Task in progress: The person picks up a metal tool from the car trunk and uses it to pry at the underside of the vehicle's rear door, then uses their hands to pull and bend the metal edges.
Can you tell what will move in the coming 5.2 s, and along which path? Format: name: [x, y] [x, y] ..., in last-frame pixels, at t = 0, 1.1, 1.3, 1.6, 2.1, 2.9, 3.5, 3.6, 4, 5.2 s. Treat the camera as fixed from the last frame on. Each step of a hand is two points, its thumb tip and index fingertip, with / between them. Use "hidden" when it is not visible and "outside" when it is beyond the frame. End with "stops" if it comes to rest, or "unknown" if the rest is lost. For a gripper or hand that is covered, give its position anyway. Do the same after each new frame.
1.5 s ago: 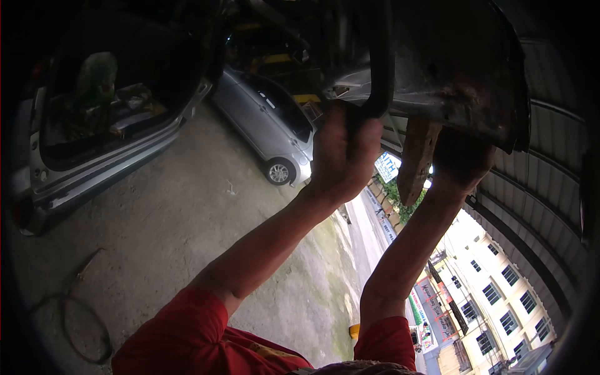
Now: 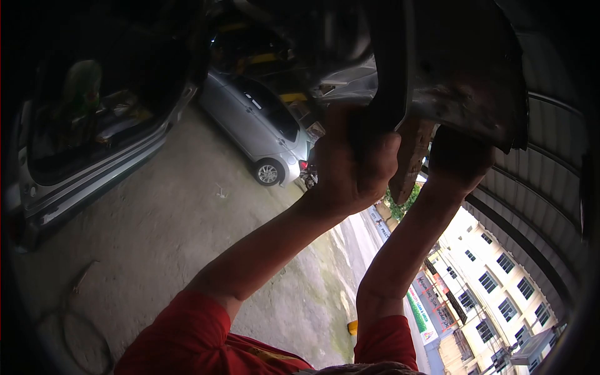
bent flat metal bar: [392, 77] [426, 73] [361, 64] [366, 65] [413, 80] [386, 75] [401, 68] [327, 50] [309, 33] [317, 32]
left hand: [397, 132]/[379, 110] [421, 122]/[402, 108] [393, 115]/[381, 108] [388, 114]/[380, 114] [407, 128]/[398, 125] [390, 119]/[383, 125] [394, 108]/[384, 111] [344, 77]/[354, 99] [352, 54]/[357, 75] [343, 44]/[343, 78]
right hand: [453, 109]/[466, 96] [487, 119]/[475, 87] [480, 119]/[475, 87] [482, 122]/[473, 92] [482, 123]/[470, 93] [457, 117]/[472, 108] [460, 117]/[472, 104] [474, 122]/[475, 100] [472, 124]/[473, 101] [466, 123]/[464, 104]

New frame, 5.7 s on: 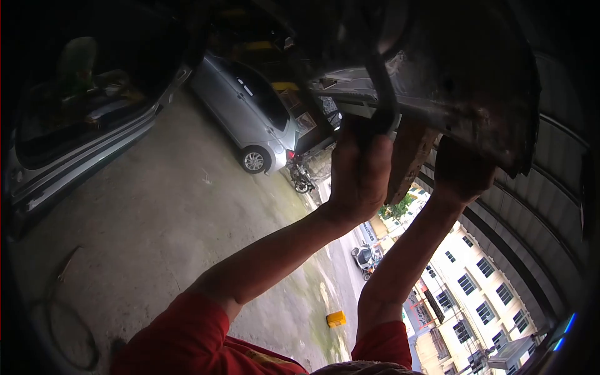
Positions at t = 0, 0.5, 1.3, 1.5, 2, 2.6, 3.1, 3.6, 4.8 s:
bent flat metal bar: [382, 84] [418, 93] [411, 95] [404, 98] [430, 98] [329, 80] [178, 186] [111, 302] [78, 343]
dark metal dolly block: [465, 153] [464, 154] [457, 153] [457, 154] [457, 155] [457, 155] [476, 165] [465, 170] [453, 153]
left hand: [386, 130]/[380, 140] [408, 144]/[402, 148] [410, 138]/[397, 137] [417, 147]/[399, 144] [422, 145]/[403, 137] [338, 125]/[329, 128] [179, 222]/[172, 229] [117, 318]/[110, 323] [89, 352]/[85, 355]

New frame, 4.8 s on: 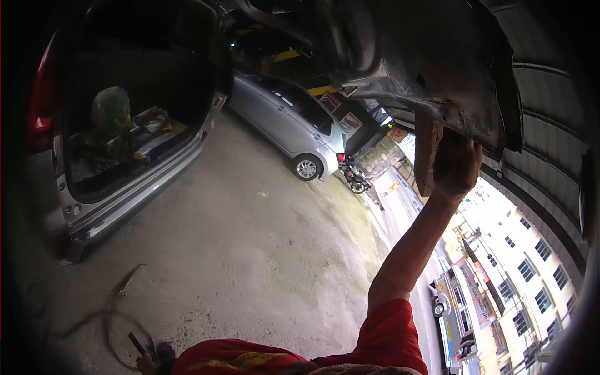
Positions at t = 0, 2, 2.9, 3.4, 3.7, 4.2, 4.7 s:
bent flat metal bar: [138, 345] [171, 280] [204, 268] [238, 231] [300, 174] [389, 99] [415, 95]
left hand: [148, 352]/[143, 355] [344, 233]/[336, 218] [206, 279]/[201, 289] [238, 250]/[234, 255] [294, 208]/[289, 210] [389, 141]/[377, 133] [414, 139]/[398, 134]
right hand: [470, 144]/[467, 113] [469, 157]/[465, 126] [450, 144]/[443, 132] [450, 140]/[457, 125] [449, 138]/[463, 121] [450, 134]/[460, 116] [451, 135]/[457, 122]

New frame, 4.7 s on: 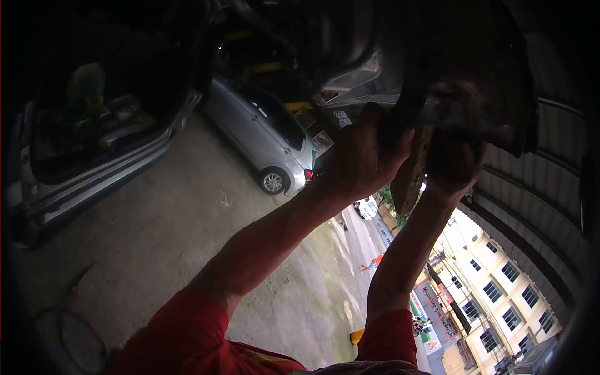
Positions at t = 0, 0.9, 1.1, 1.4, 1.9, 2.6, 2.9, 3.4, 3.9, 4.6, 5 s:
bent flat metal bar: [415, 82] [373, 80] [366, 72] [361, 62] [404, 74] [392, 77] [362, 72] [411, 76] [367, 67] [367, 77] [413, 81]
left hand: [411, 134]/[389, 129] [394, 122]/[377, 136] [380, 117]/[366, 121] [372, 107]/[361, 123] [405, 118]/[392, 113] [389, 135]/[370, 120] [373, 120]/[367, 117] [403, 124]/[383, 112] [379, 120]/[356, 103] [387, 130]/[367, 118] [405, 132]/[384, 122]
right hand: [455, 133]/[462, 119] [455, 139]/[466, 100] [451, 128]/[458, 108] [445, 133]/[467, 101] [436, 132]/[442, 126] [462, 139]/[469, 111] [456, 137]/[465, 108] [448, 131]/[458, 119] [455, 138]/[469, 107] [456, 141]/[461, 140] [441, 137]/[452, 131]

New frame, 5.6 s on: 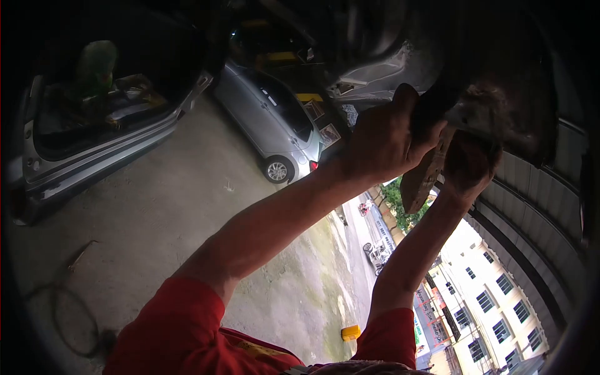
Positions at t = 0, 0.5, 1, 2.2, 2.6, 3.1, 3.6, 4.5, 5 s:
bent flat metal bar: [452, 73] [408, 58] [440, 67] [439, 51] [411, 43] [283, 101] [178, 235] [400, 74] [412, 66]
dark metal dolly block: [473, 146] [471, 145] [476, 147] [480, 148] [478, 145] [478, 150] [482, 167] [478, 147] [474, 143]
left hand: [442, 127]/[418, 105] [417, 107]/[394, 97] [429, 106]/[407, 97] [430, 97]/[405, 92] [410, 94]/[394, 87] [283, 136]/[280, 131] [174, 248]/[168, 256] [368, 138]/[360, 133] [411, 117]/[389, 101]
right hand: [462, 136]/[475, 116] [467, 136]/[482, 112] [455, 135]/[460, 133] [464, 137]/[481, 104] [467, 131]/[489, 101] [479, 147]/[494, 113] [519, 171]/[513, 132] [487, 134]/[488, 109] [468, 113]/[479, 100]

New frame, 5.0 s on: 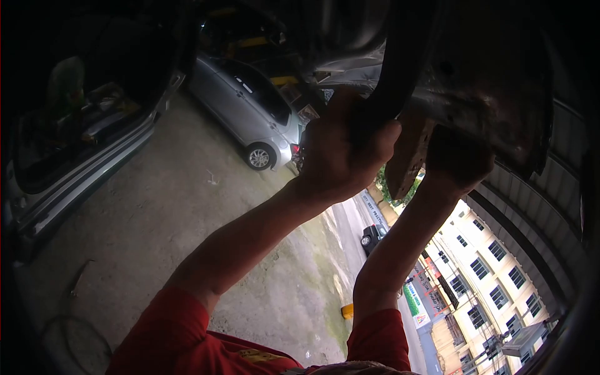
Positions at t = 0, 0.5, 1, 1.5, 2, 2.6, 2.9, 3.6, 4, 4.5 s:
bent flat metal bar: [398, 73] [402, 77] [424, 78] [365, 58] [432, 68] [402, 72] [351, 77] [430, 75] [416, 75] [374, 43]
left hand: [397, 131]/[373, 111] [409, 146]/[373, 103] [425, 125]/[403, 109] [387, 106]/[369, 112] [412, 128]/[392, 110] [408, 132]/[383, 119] [386, 131]/[372, 130] [428, 128]/[403, 121] [416, 133]/[396, 117] [398, 102]/[365, 89]
right hand: [454, 111]/[467, 97] [458, 113]/[468, 103] [480, 130]/[479, 100] [467, 116]/[467, 95] [455, 102]/[469, 92] [484, 138]/[477, 105] [470, 127]/[482, 103] [448, 112]/[469, 102] [439, 107]/[460, 98] [439, 108]/[453, 95]

